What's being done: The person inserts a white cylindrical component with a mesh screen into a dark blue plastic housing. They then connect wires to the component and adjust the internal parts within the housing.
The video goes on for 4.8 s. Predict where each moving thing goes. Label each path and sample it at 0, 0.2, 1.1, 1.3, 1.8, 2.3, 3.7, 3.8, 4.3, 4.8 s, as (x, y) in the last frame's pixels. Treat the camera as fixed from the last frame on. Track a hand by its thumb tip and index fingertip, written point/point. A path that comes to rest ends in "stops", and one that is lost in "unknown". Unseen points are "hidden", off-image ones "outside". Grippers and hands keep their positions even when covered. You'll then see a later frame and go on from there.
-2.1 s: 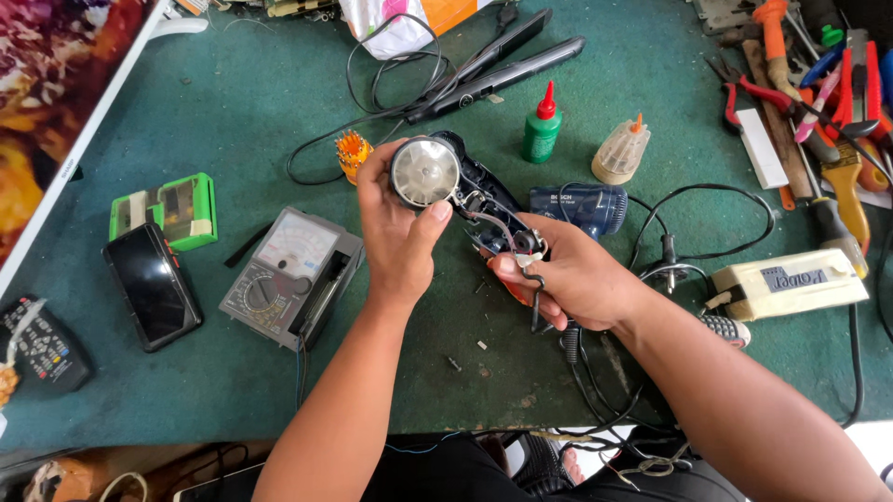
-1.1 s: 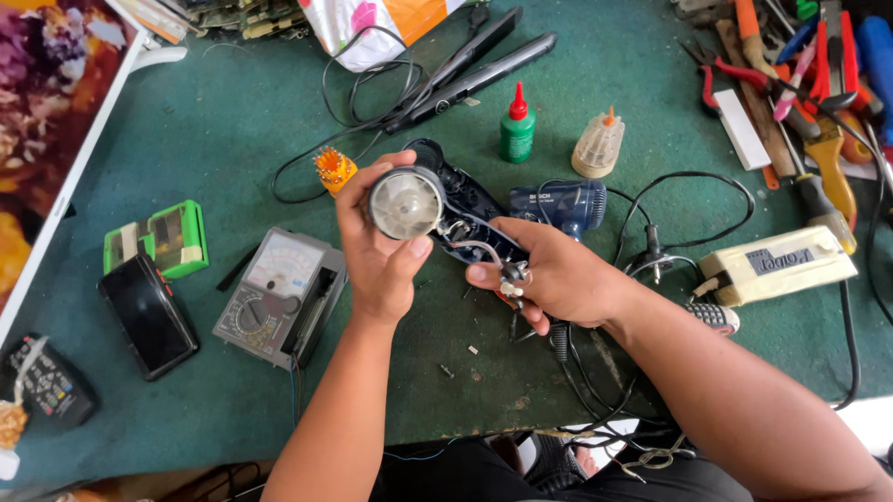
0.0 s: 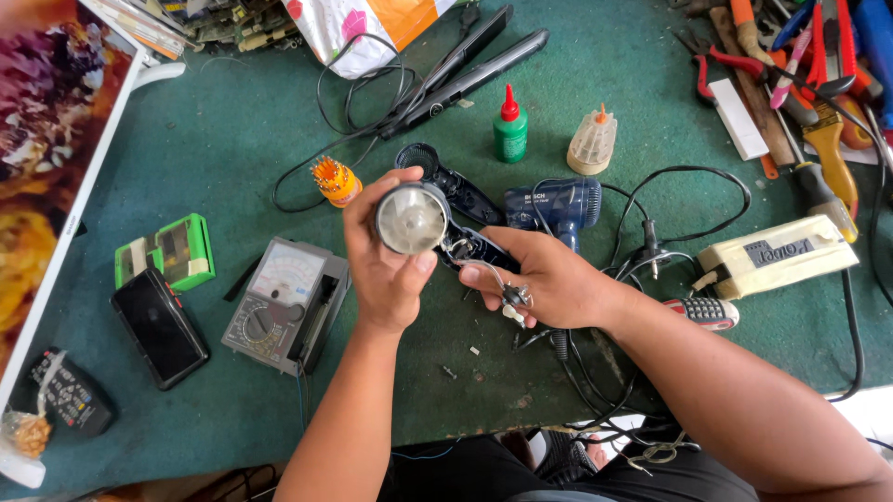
dark blue hair dryer housing: (466, 243) (464, 237) (451, 227) (447, 224) (447, 225) (456, 228) (476, 235) (477, 231) (486, 218) (473, 210)
white cylindrical fan and heater unit: (410, 219) (408, 207) (405, 200) (398, 200) (399, 205) (409, 209) (434, 218) (437, 211) (448, 198) (438, 207)
left hand: (432, 251)/(387, 181) (423, 238)/(385, 179) (425, 225)/(383, 182) (419, 223)/(374, 181) (419, 230)/(374, 182) (432, 239)/(381, 184) (456, 249)/(404, 189) (459, 246)/(397, 182) (473, 228)/(465, 204) (471, 224)/(479, 222)
right hand: (465, 274)/(471, 283) (464, 273)/(468, 271) (459, 291)/(467, 197) (461, 285)/(477, 196) (492, 244)/(474, 198) (492, 232)/(472, 221) (488, 240)/(481, 227) (487, 239)/(482, 224) (495, 226)/(493, 208) (486, 226)/(483, 201)

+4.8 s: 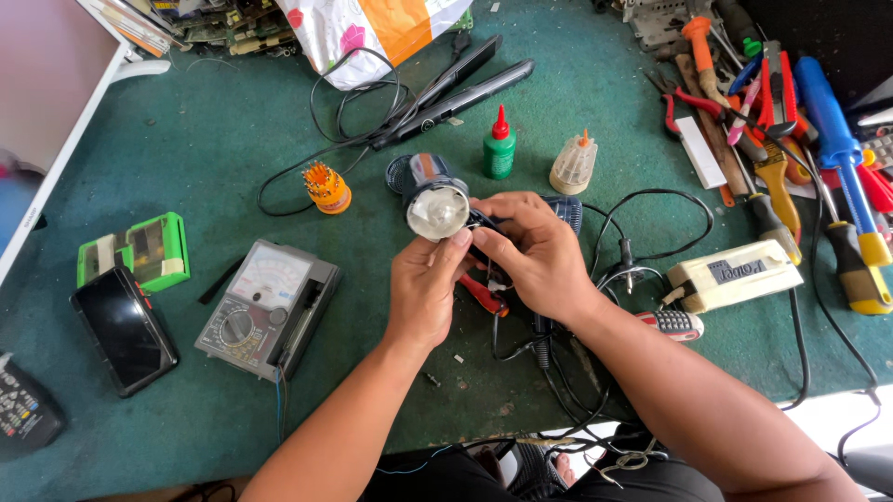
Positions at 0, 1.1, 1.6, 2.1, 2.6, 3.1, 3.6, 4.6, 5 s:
dark blue hair dryer housing: (472, 216) (414, 203) (431, 215) (440, 214) (443, 209) (444, 213) (456, 216) stops
white cylindrical fan and heater unit: (438, 212) (347, 184) (361, 193) (375, 202) (384, 192) (390, 198) (404, 202) stops
left hand: (469, 229)/(476, 228) (387, 194)/(394, 201) (394, 205)/(392, 206) (408, 211)/(419, 208) (420, 207)/(428, 204) (425, 212)/(428, 192) (436, 215)/(439, 194) (434, 220)/(437, 199) (436, 217)/(433, 193)
right hand: (484, 232)/(481, 208) (456, 280)/(481, 251) (472, 252)/(486, 242) (481, 240)/(487, 212) (486, 231)/(493, 205) (479, 241)/(477, 211) (479, 237)/(483, 219) stops

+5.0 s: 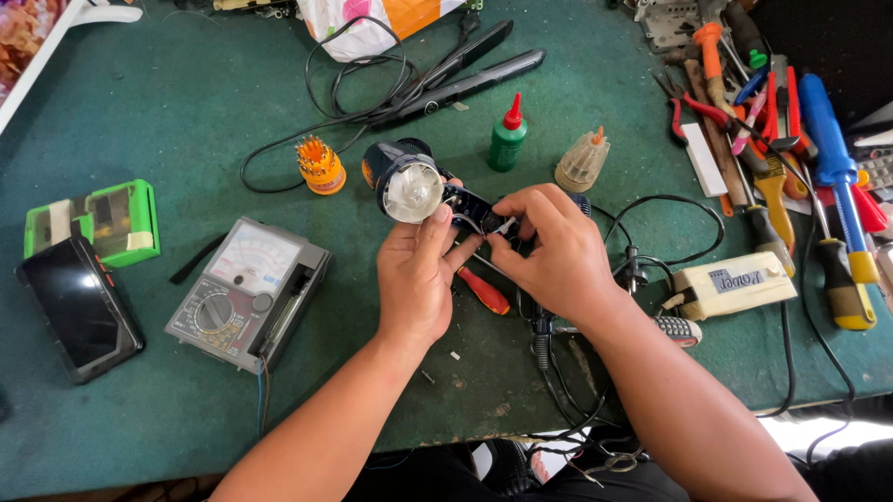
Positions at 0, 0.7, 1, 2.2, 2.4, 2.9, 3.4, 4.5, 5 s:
dark blue hair dryer housing: (466, 208) (461, 214) (463, 215) (421, 287) (421, 252) (454, 198) (455, 205) (461, 207) (469, 213)
white cylindrical fan and heater unit: (413, 192) (415, 199) (415, 196) (374, 272) (371, 233) (398, 187) (398, 190) (403, 194) (412, 221)
left hand: (445, 208)/(440, 181) (447, 203)/(443, 184) (448, 208)/(447, 192) (406, 290)/(408, 261) (406, 247)/(408, 227) (435, 189)/(438, 196) (438, 195)/(437, 203) (446, 206)/(448, 204) (455, 225)/(454, 190)
right hand: (491, 237)/(498, 210) (481, 251)/(482, 220) (484, 253)/(485, 226) (454, 339)/(435, 313) (462, 300)/(444, 272) (488, 240)/(490, 199) (489, 240)/(493, 206) (489, 223)/(492, 204) (501, 227)/(522, 191)

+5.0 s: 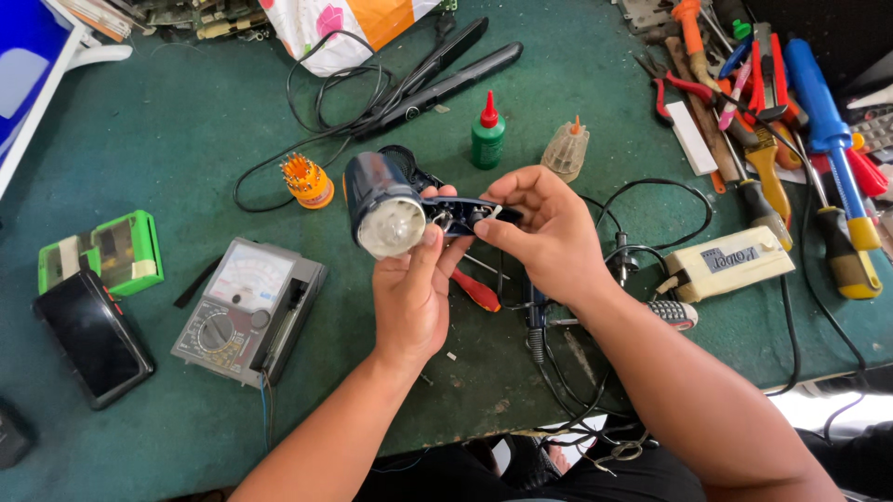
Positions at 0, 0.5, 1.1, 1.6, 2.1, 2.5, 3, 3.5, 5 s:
dark blue hair dryer housing: (446, 215) (450, 219) (446, 216) (425, 203) (420, 204) (418, 191) (427, 206) stops
white cylindrical fan and heater unit: (391, 227) (395, 234) (387, 210) (351, 197) (351, 206) (347, 194) (356, 200) (365, 211) (353, 201)
left hand: (431, 227)/(430, 193) (439, 234)/(436, 197) (433, 223)/(436, 193) (398, 207)/(405, 182) (393, 206)/(391, 190) (389, 196)/(390, 192) (397, 207)/(399, 210) (406, 214)/(405, 194) (396, 210)/(397, 182)
right hand: (480, 226)/(498, 188) (483, 230)/(490, 198) (483, 222)/(485, 200) (488, 223)/(487, 194) (487, 241)/(484, 207) (489, 234)/(477, 204) (480, 227)/(480, 212) (488, 221)/(490, 211) (486, 236)/(476, 206)

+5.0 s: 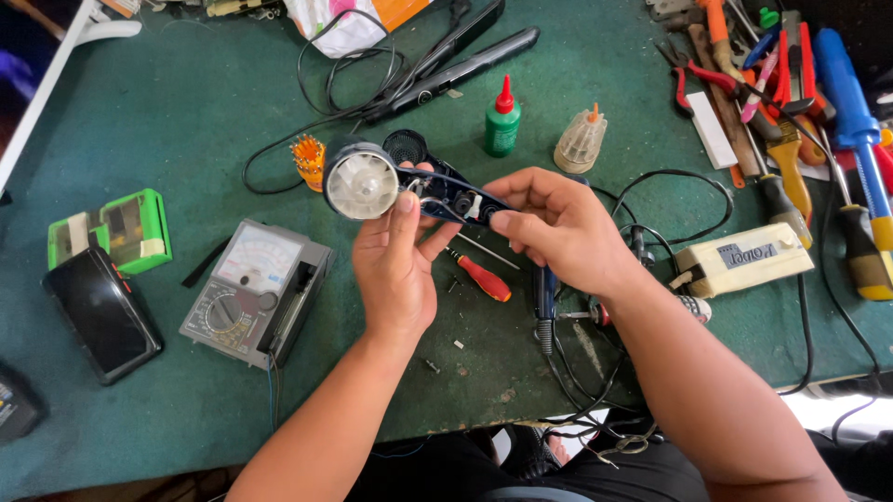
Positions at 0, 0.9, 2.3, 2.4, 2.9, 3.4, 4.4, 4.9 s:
dark blue hair dryer housing: (435, 194) (453, 203) (451, 191) (450, 193) (427, 182) (399, 177) (376, 165) (387, 169)
white cylindrical fan and heater unit: (363, 185) (392, 198) (382, 170) (383, 170) (354, 163) (316, 166) (285, 154) (297, 155)
left hand: (407, 195)/(408, 167) (433, 202)/(430, 178) (422, 195)/(452, 180) (420, 194)/(450, 182) (392, 185)/(414, 180) (353, 180)/(372, 180) (328, 167)/(335, 166) (335, 170)/(351, 169)
right hand: (497, 224)/(488, 194) (497, 210)/(489, 199) (496, 214)/(493, 204) (493, 213)/(493, 197) (505, 226)/(489, 196) (506, 225)/(496, 192) (553, 240)/(544, 222) (520, 240)/(517, 204)

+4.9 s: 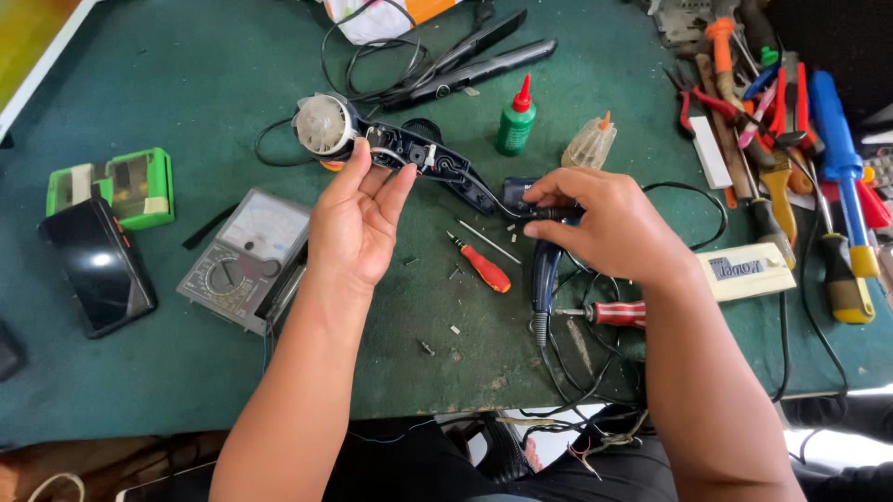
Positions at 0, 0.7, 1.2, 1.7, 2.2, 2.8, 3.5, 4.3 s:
dark blue hair dryer housing: (407, 149) (413, 150) (401, 148) (411, 151) (429, 160) (428, 158) (435, 159) (446, 163)
white cylindrical fan and heater unit: (322, 124) (320, 122) (314, 123) (329, 125) (348, 128) (352, 129) (356, 128) (363, 131)
left hand: (358, 143)/(372, 145) (363, 146)/(377, 146) (355, 143)/(368, 143) (370, 147)/(383, 150) (388, 155)/(399, 156) (396, 157)/(406, 160) (401, 161)/(411, 163) (406, 165)/(417, 165)
right hand: (531, 230)/(532, 195) (518, 219)/(520, 177) (533, 213)/(536, 178) (536, 211)/(530, 190) (522, 200)/(514, 182) (517, 200)/(512, 181) (516, 206)/(513, 178) (526, 201)/(515, 191)

